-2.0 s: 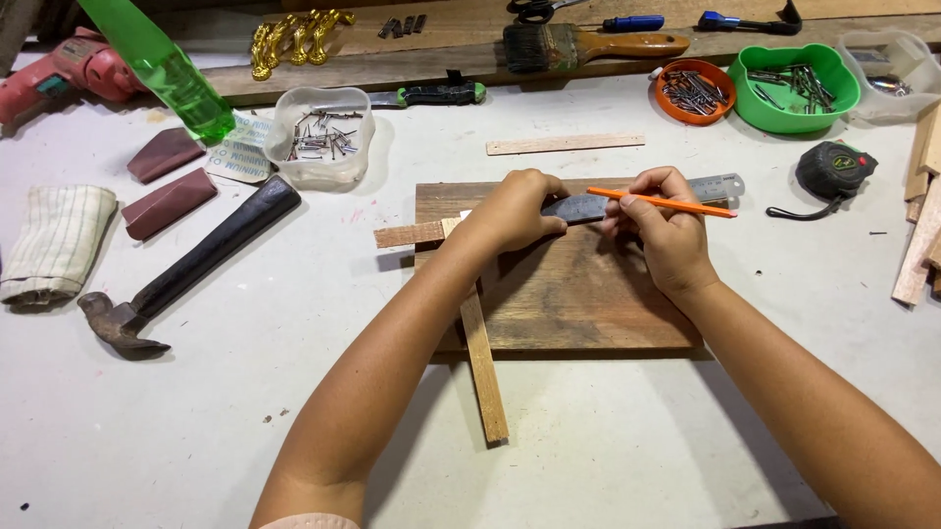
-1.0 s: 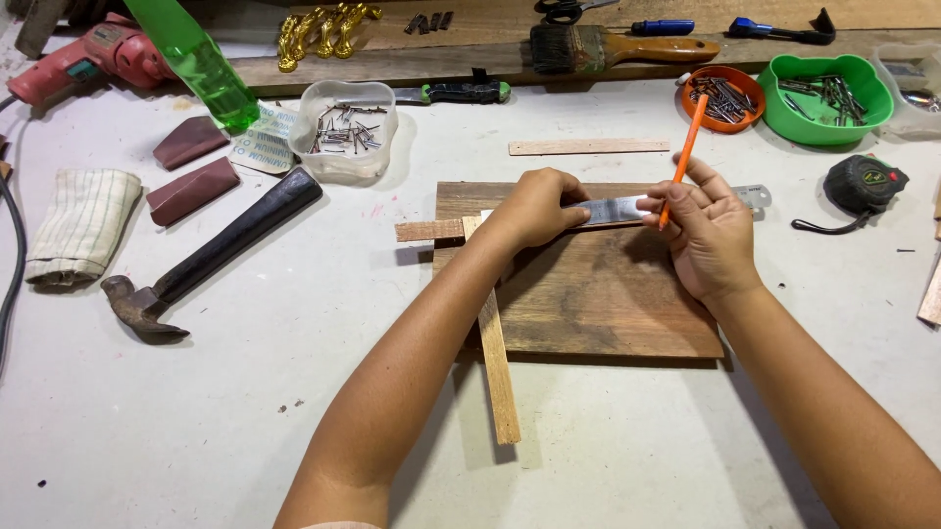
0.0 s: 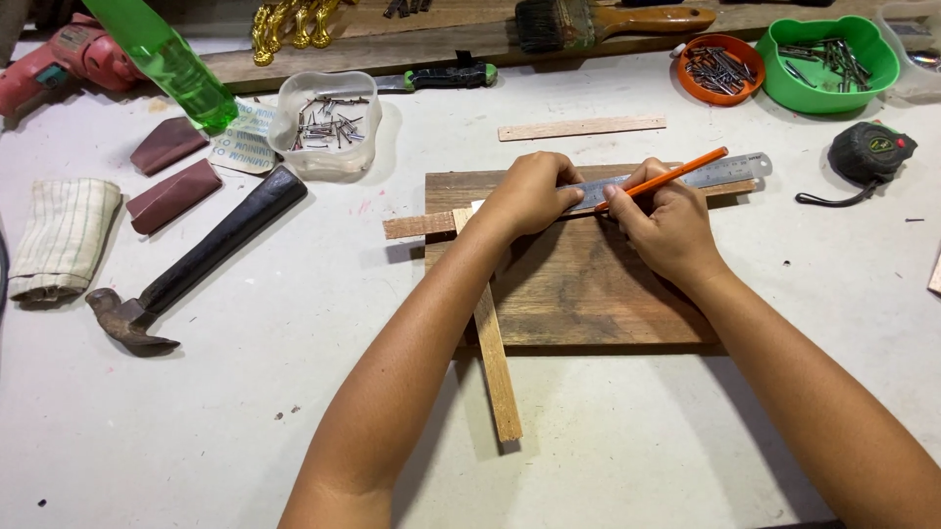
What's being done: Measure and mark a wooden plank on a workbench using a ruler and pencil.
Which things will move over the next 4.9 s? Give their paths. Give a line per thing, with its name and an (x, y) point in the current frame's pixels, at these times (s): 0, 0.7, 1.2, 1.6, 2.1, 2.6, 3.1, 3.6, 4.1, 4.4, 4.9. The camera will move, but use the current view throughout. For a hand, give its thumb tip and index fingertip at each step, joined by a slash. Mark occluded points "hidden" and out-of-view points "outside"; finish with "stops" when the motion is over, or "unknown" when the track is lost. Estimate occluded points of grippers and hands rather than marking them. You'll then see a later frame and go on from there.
orange pencil: (662, 179) (653, 185) (703, 174) (657, 179) (659, 189) (628, 191) (635, 196) (663, 156) (648, 165) stops
steel ruler: (623, 187) (622, 187) (624, 190) (656, 169) (603, 204) (573, 224) stops
left hand: (582, 197)/(577, 189) (583, 195)/(575, 187) (582, 194)/(577, 187) (587, 169)/(596, 163) (573, 152)/(545, 92) (568, 212)/(578, 170) (574, 249)/(576, 175) stops
right hand: (608, 191)/(623, 205) (601, 199)/(618, 209) (645, 171)/(646, 182) (623, 185)/(641, 171) (620, 183)/(633, 172) (608, 198)/(618, 194) (613, 212)/(620, 196) (628, 158)/(615, 180) (608, 175)/(611, 198) stops

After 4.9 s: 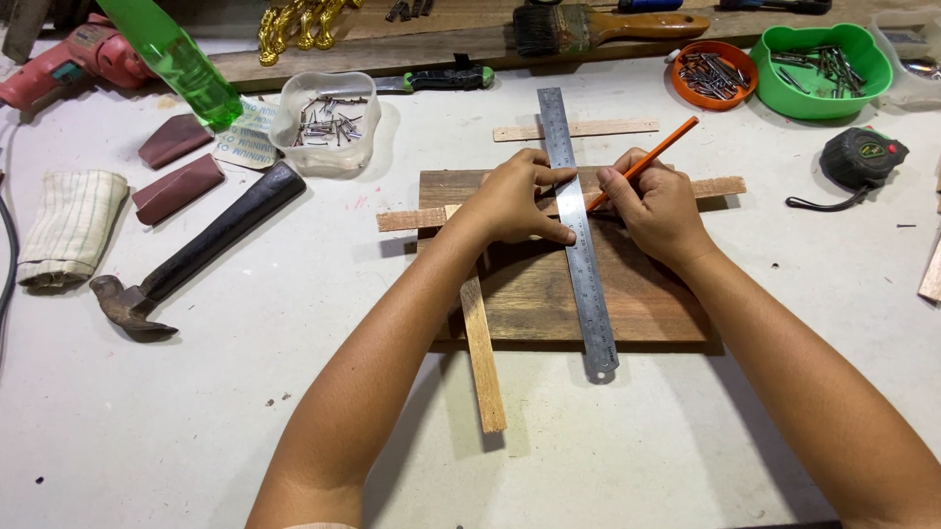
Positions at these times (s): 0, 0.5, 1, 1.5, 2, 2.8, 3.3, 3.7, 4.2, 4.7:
orange pencil: (643, 163) (643, 165) (638, 171) (598, 207) (653, 148) (602, 153) (622, 125) (652, 124) (663, 249) (633, 148)
steel ruler: (573, 223) (575, 225) (575, 225) (574, 227) (601, 156) (541, 180) (567, 181) stops
cross of joined wooden strips: (457, 216) (457, 216) (457, 216) (456, 222) (449, 198) (439, 204) stops
short pale wooden strip: (576, 128) (576, 128) (576, 128) (576, 128) (576, 128) (576, 128) (563, 127) (575, 130) (570, 249) (593, 263)
left hand: (571, 249)/(573, 174) (572, 250)/(573, 175) (573, 251)/(573, 176) (530, 244)/(545, 176) (506, 214)/(526, 187) (475, 176)/(479, 172) (504, 143)/(508, 143) (512, 128)/(515, 125) (509, 255)/(511, 251) (518, 170)/(520, 148)
right hand: (604, 173)/(607, 197) (601, 175)/(606, 189) (596, 176)/(602, 180) (552, 250)/(587, 198) (610, 194)/(630, 141) (578, 182)/(581, 161) (608, 133)/(608, 120) (628, 140)/(633, 114) (629, 264)/(633, 244) (606, 170)/(606, 141)

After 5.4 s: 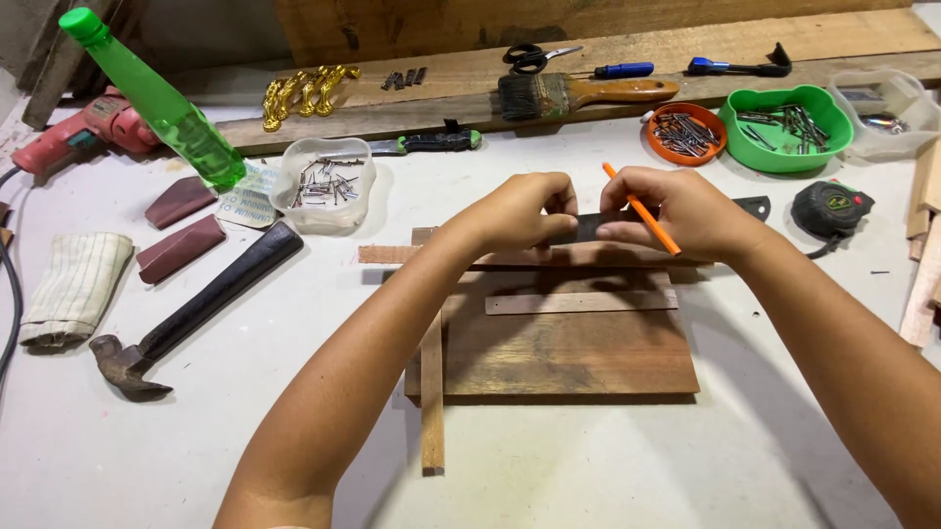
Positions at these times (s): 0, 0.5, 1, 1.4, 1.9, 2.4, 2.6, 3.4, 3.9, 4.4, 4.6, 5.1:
orange pencil: (641, 210) (660, 294) (665, 297) (685, 297) (721, 291) (731, 296) (732, 298) (739, 304) (678, 259) (669, 266) (668, 268) (661, 274)
steel ruler: (610, 225) (648, 302) (651, 301) (649, 302) (657, 305) (655, 304) (653, 303) (654, 294) (593, 259) (590, 262) stops
left hand: (570, 222)/(561, 217) (541, 313)/(560, 290) (545, 306)/(557, 288) (544, 305)/(556, 290) (542, 309)/(556, 294) (544, 307)/(555, 295) (542, 309)/(552, 294) (526, 293)/(537, 284) (442, 248)/(465, 238) (448, 248)/(468, 248) (529, 255)/(544, 248) (577, 266)/(599, 255)
right hand: (606, 239)/(612, 213) (634, 331)/(631, 293) (637, 327)/(633, 291) (653, 330)/(647, 289) (673, 324)/(694, 289) (692, 323)/(712, 296) (691, 322)/(713, 295) (691, 312)/(714, 292) (638, 278)/(655, 253) (631, 279)/(647, 260) (631, 281)/(644, 260) (629, 288)/(635, 265)

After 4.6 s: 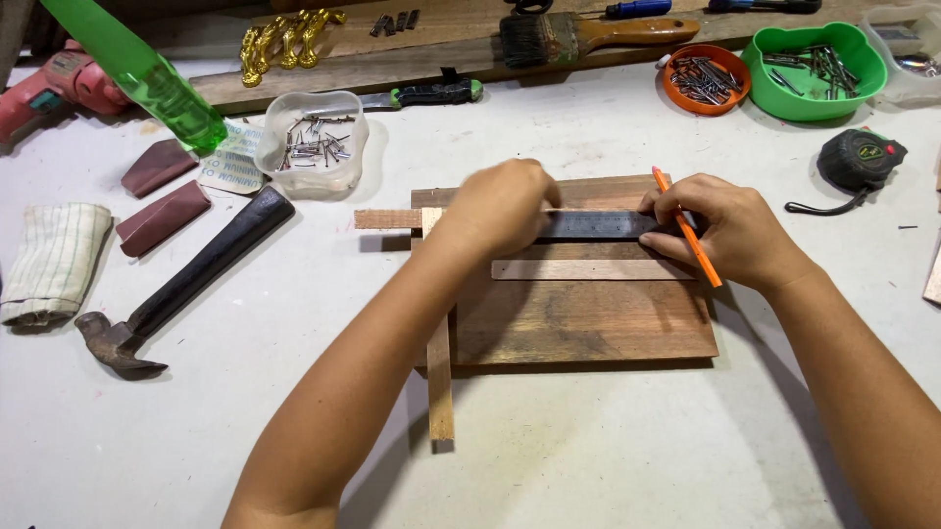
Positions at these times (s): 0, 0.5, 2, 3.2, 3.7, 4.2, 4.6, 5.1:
orange pencil: (687, 228) (680, 235) (703, 179) (737, 183) (677, 201) (662, 185) (690, 194) (672, 190)
steel ruler: (606, 225) (603, 228) (604, 229) (611, 207) (606, 161) (582, 122) (605, 139) (594, 161)
left hand: (537, 217)/(553, 209) (588, 228)/(611, 216) (579, 227)/(608, 216) (585, 187)/(597, 189) (593, 139)/(588, 122) (610, 157)/(598, 143) (630, 190)/(623, 167) (600, 206)/(570, 134)
right hand: (646, 242)/(661, 220) (645, 250)/(651, 225) (656, 173)/(668, 196) (694, 200)/(710, 184) (658, 209)/(655, 206) (636, 201)/(638, 180) (653, 196)/(672, 179) (632, 197)/(655, 199)

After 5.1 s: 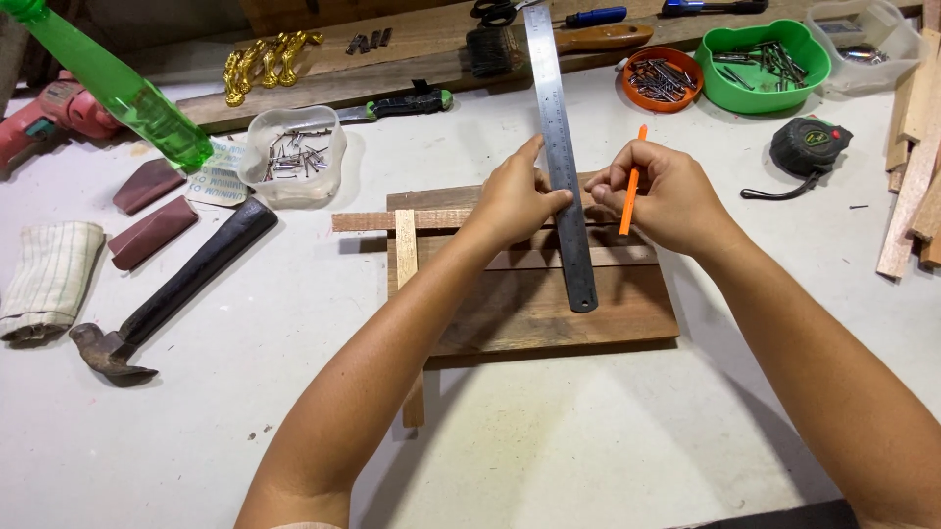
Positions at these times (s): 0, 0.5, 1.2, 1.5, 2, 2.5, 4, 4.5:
orange pencil: (632, 181) (622, 187) (662, 215) (661, 219) (662, 221) (666, 224) (670, 183) (639, 170)
steel ruler: (560, 159) (560, 131) (587, 230) (585, 234) (580, 230) stops
left hand: (568, 201)/(538, 135) (587, 186)/(547, 92) (582, 256)/(580, 217) (578, 255)/(574, 216) (572, 246)/(572, 218) (569, 245)/(569, 218) (571, 253)/(565, 229) (568, 251)/(563, 227)
right hand: (596, 190)/(616, 190) (585, 231)/(612, 192) (646, 251)/(658, 232) (638, 249)/(649, 234) (636, 243)/(642, 236) (640, 241)/(644, 237) (635, 186)/(607, 168) (592, 198)/(602, 205)

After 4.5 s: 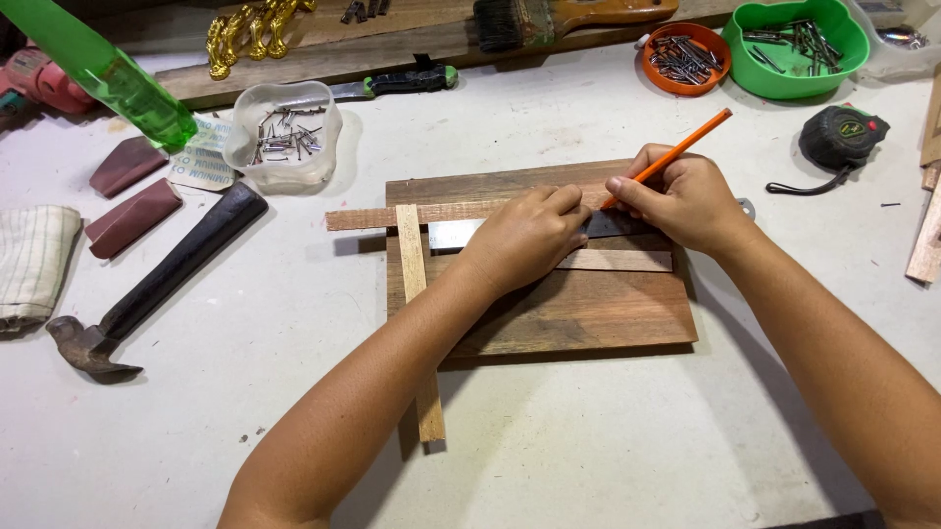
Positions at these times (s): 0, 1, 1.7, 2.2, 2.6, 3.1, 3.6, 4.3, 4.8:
orange pencil: (666, 157) (707, 190) (706, 163) (712, 172) (663, 205) (649, 202) (652, 208) (661, 204) (705, 144)
steel ruler: (593, 223) (597, 219) (622, 140) (580, 171) (591, 179) (578, 187) (579, 185) (583, 184) (586, 183)
left hand: (584, 244)/(580, 217) (584, 232)/(573, 208) (589, 126)/(585, 108) (576, 194)/(563, 137) (580, 183)/(579, 146) (587, 209)/(585, 199) (602, 239)/(577, 185) (597, 242)/(581, 189) (601, 242)/(585, 187)
right hand: (613, 186)/(623, 194) (668, 179)/(659, 171) (679, 167)/(681, 148) (663, 137)/(654, 163) (615, 214)/(630, 190) (607, 211)/(622, 196) (604, 225)/(627, 201) (605, 223)/(634, 199) (652, 158)/(636, 168)

